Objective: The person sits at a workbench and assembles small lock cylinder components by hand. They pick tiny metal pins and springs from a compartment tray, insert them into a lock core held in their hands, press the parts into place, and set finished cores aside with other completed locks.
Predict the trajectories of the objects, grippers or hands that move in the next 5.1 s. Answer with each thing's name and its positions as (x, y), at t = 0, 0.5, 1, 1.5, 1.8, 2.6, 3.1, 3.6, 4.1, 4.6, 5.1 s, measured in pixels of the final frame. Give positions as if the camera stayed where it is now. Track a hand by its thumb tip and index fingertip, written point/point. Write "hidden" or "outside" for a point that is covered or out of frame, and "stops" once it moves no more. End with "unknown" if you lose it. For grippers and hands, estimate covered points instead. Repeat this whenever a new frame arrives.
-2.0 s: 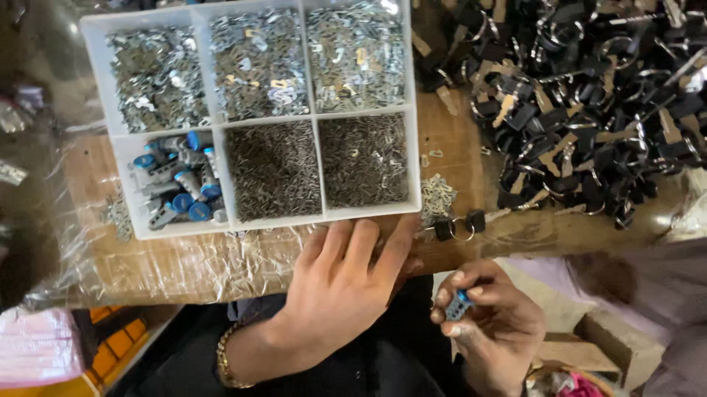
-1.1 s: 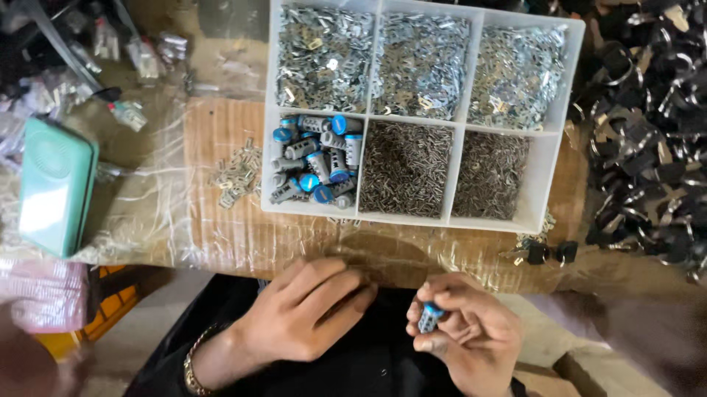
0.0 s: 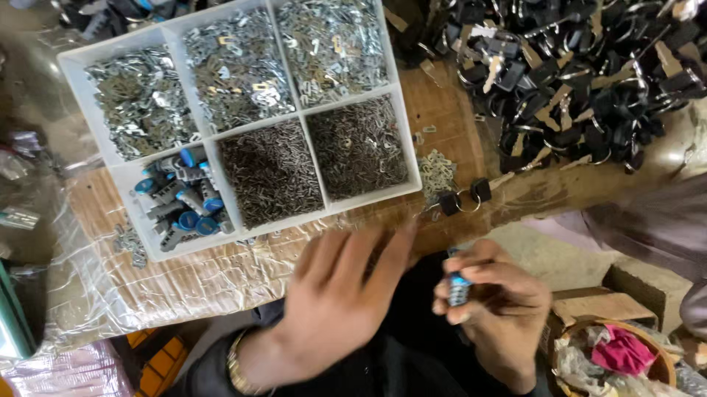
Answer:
grey lock core with blue cap: (458, 290) (476, 300) (454, 285) (444, 292) (474, 284) (383, 298) (349, 348) (390, 303) (371, 291) (415, 268) (415, 291)
left hand: (401, 257)/(403, 224) (416, 236)/(419, 185) (367, 284)/(377, 256) (379, 289)/(387, 264) (377, 278)/(385, 257) (336, 335)/(337, 330) (337, 344)/(329, 321) (320, 284)/(301, 252) (289, 296)/(270, 297) (315, 289)/(310, 282) (340, 240)/(329, 205)
right hand: (451, 304)/(468, 272) (473, 318)/(490, 285) (455, 310)/(469, 265) (440, 315)/(455, 277) (467, 307)/(483, 274) (384, 317)/(385, 280) (369, 345)/(357, 321) (394, 322)/(392, 287) (375, 309)/(371, 270) (414, 290)/(421, 255) (416, 311)/(423, 276)

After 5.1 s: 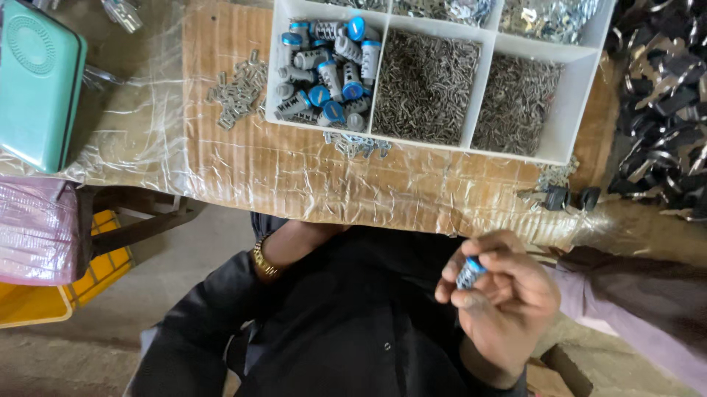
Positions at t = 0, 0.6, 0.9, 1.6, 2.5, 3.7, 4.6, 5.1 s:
grey lock core with blue cap: (470, 273) (464, 268) (466, 274) (452, 270) (419, 264) (437, 256) (517, 295) (505, 293)
left hand: (369, 210)/(376, 171) (316, 208)/(320, 187) (278, 216)/(270, 199) (348, 226)/(372, 171) (385, 261)/(384, 252) (417, 266)/(433, 253) (511, 204)/(537, 157) (414, 270)/(432, 253)
right hand: (460, 293)/(487, 262) (460, 289)/(480, 255) (464, 290)/(482, 257) (447, 293)/(468, 257) (412, 288)/(428, 246) (431, 281)/(444, 244) (503, 310)/(527, 282) (489, 311)/(513, 286)

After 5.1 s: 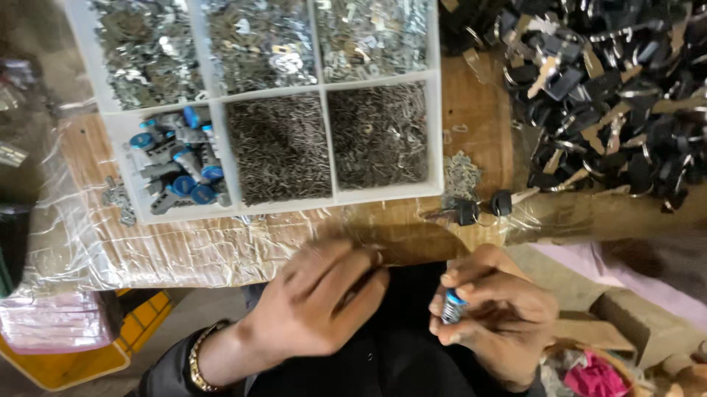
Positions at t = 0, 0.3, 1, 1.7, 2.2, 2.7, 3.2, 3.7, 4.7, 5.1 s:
grey lock core with blue cap: (453, 307) (391, 293) (330, 293) (374, 298) (358, 301) (345, 329) (413, 325) (419, 305) (378, 316) (552, 261)
left hand: (364, 298)/(375, 279) (317, 288)/(311, 282) (254, 257)/(189, 221) (267, 288)/(256, 281) (315, 345)/(316, 342) (337, 340)/(338, 333) (417, 350)/(422, 328) (416, 324)/(438, 323) (390, 337)/(392, 307) (455, 231)/(473, 195)
right hand: (440, 327)/(459, 298) (387, 316)/(400, 273) (333, 313)/(328, 274) (377, 318)/(375, 276) (360, 316)/(363, 278) (353, 346)/(348, 310) (422, 355)/(419, 313) (429, 329)/(419, 291) (384, 322)/(381, 299) (552, 256)/(568, 256)

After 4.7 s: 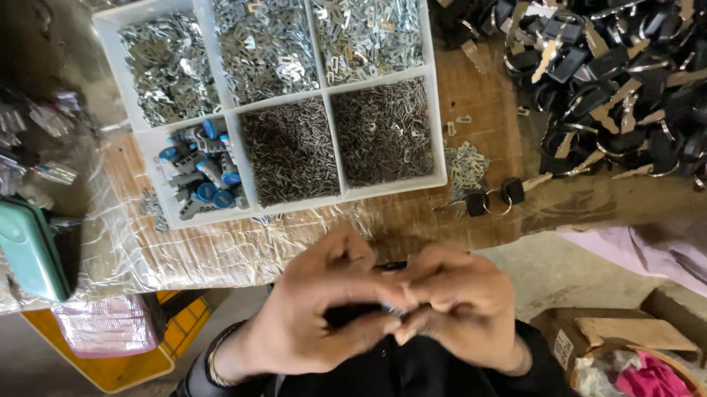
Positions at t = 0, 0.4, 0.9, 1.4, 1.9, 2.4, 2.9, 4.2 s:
grey lock core with blue cap: (395, 310) (579, 251) (379, 276) (362, 300) (377, 285) (374, 309) (350, 319) (342, 331)
pair of black-headed keys on a ring: (494, 200) (494, 196) (278, 299) (294, 320) (328, 304) (325, 333) (308, 340) (296, 351)
left hand: (407, 330)/(406, 300) (468, 223)/(484, 185) (302, 289)/(294, 274) (329, 313)/(302, 308) (339, 309)/(322, 300) (344, 333)/(331, 328) (335, 323)/(317, 319) (305, 371)/(303, 346)
right hand: (402, 316)/(398, 294) (579, 246)/(596, 244) (386, 274)/(389, 257) (365, 301)/(367, 282) (375, 285)/(388, 269) (378, 311)/(374, 308) (355, 308)/(351, 300) (368, 331)/(364, 318)

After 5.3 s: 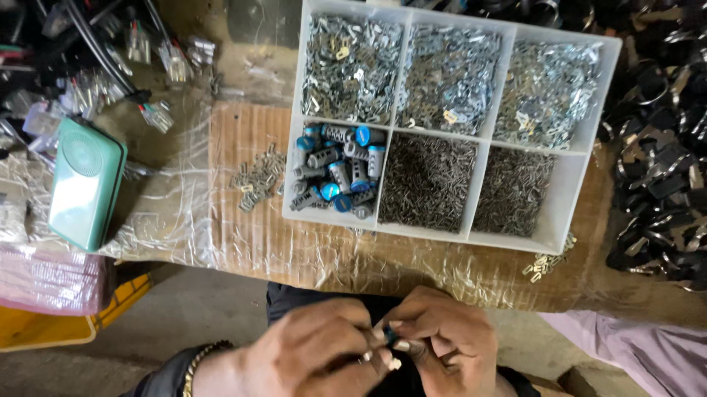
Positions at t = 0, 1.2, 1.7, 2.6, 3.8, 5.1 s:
grey lock core with blue cap: (392, 337) (408, 345) (410, 371) hidden hidden hidden
pair of black-headed keys on a ring: (377, 352) (394, 353) (399, 338) hidden hidden hidden
grey lock core with blue cap: hidden hidden hidden hidden (490, 187) (481, 210)
left hand: (371, 370)/(383, 358) (358, 353)/(367, 322) outside/(392, 365) (413, 231)/(414, 212) (347, 196)/(350, 157) (456, 220)/(442, 203)
right hand: (403, 334)/(403, 334) (420, 351)/(427, 339) (428, 375)/(419, 353) (449, 240)/(446, 183) (506, 195)/(504, 176) (471, 229)/(499, 203)

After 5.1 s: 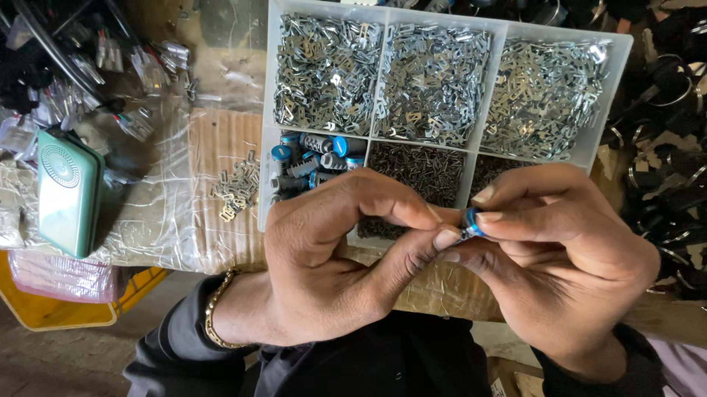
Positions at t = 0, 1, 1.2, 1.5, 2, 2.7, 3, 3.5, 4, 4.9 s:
grey lock core with blue cap: (470, 224) (471, 211) (468, 217) (476, 209) (469, 213) (455, 224) (474, 205) (473, 218) (479, 205) (479, 212)
left hand: (437, 239)/(422, 221) (430, 226)/(434, 210) (436, 232)/(432, 204) (428, 202)/(415, 185) (446, 237)/(429, 216) (435, 246)/(424, 228) (429, 206)/(418, 185) (432, 236)/(429, 223) (419, 203)/(411, 182) (428, 204)/(428, 184)
right hand: (459, 244)/(488, 218) (469, 226)/(491, 188) (468, 226)/(489, 194) (466, 228)/(494, 178) (461, 229)/(488, 189) (459, 233)/(474, 208) (467, 221)/(490, 183) (475, 225)/(496, 193) (472, 224)/(492, 179) (475, 231)/(503, 197)

